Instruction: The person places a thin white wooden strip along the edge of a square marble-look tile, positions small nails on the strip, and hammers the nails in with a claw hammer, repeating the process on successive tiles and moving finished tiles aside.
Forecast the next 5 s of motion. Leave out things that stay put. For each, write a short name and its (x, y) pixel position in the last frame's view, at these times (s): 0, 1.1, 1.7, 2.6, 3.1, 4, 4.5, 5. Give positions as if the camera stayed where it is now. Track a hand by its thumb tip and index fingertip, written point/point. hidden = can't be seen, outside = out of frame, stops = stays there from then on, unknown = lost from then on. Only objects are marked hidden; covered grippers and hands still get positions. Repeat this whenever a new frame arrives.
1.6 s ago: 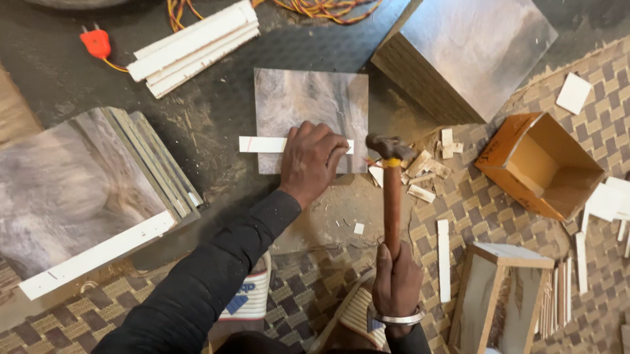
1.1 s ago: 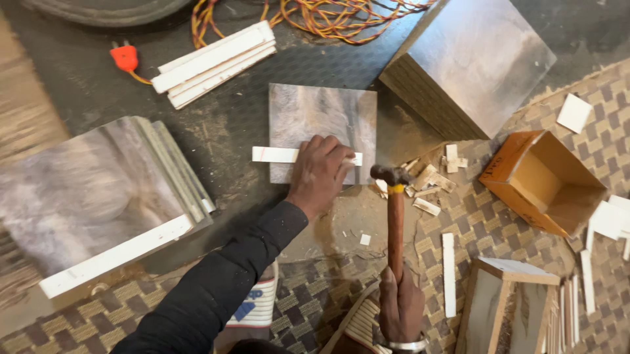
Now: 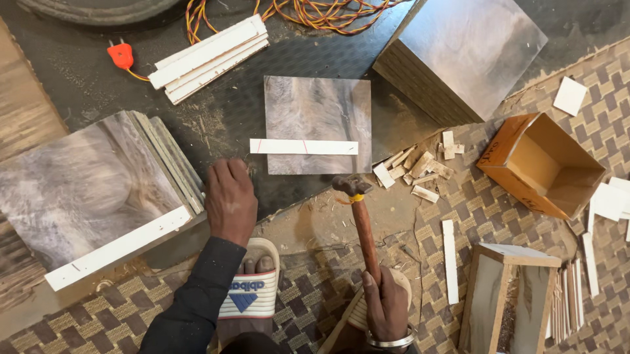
wooden-handled hammer: (364, 234) (364, 235) (367, 236) (370, 224) (370, 199) (369, 202) (385, 220) (382, 221)
small metal nail: hidden hidden hidden (323, 158) (330, 138) (332, 138) (333, 138) (316, 146)
left hand: (244, 168)/(239, 171) (236, 174)/(238, 171) (253, 181)/(255, 162) (317, 169)/(319, 161) (332, 153)/(327, 148) (337, 151)/(333, 148) (346, 154)/(344, 148) (262, 194)/(248, 168)
right hand: (368, 273)/(367, 277) (368, 274)/(365, 273) (369, 276)/(369, 275) (369, 267)/(365, 271) (370, 243)/(372, 244) (370, 242)/(374, 255) (377, 258)/(376, 271) (374, 263)/(372, 270)

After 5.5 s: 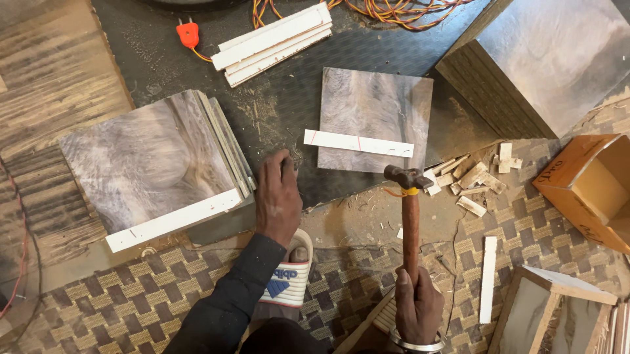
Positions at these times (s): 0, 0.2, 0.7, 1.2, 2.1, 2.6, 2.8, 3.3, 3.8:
wooden-handled hammer: (411, 229) (412, 228) (409, 228) (407, 228) (401, 228) (397, 224) (393, 221) stops
white wooden strip with red marks: (358, 144) (358, 144) (358, 144) (358, 144) (358, 144) (358, 144) (358, 144) (379, 145) (378, 144)
small metal nail: hidden hidden hidden hidden (322, 187) (329, 164) (312, 141) (333, 139) (344, 143)
left hand: (295, 171)/(290, 158) (292, 182)/(284, 162) (282, 181)/(283, 172) (290, 179)/(287, 181) (313, 190)/(318, 176) (318, 166)/(299, 139) (309, 146)/(287, 121) (329, 143)/(321, 124) (341, 147)/(332, 115)
right hand: (403, 270)/(400, 276) (404, 270)/(403, 278) (404, 271)/(402, 278) (402, 272)/(400, 280) (396, 271)/(394, 276) (395, 266)/(391, 272) (390, 264)/(387, 271) (393, 265)/(392, 265) (391, 260)/(388, 264)

